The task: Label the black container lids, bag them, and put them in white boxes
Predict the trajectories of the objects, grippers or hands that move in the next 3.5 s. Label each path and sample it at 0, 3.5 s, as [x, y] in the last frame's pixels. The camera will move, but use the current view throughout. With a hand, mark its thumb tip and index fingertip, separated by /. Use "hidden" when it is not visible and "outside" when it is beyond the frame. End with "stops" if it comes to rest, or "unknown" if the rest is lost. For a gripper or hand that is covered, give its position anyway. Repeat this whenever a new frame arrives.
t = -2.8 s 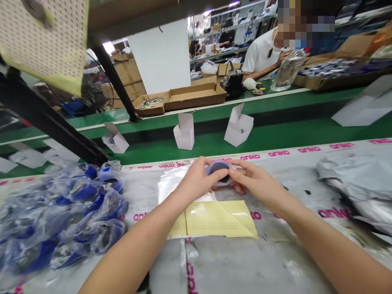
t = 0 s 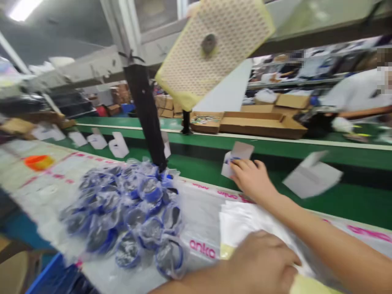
bagged blue-rimmed black lid: [235, 161] [224, 155]
right hand: [237, 173]/[233, 168] [231, 229]/[215, 202]

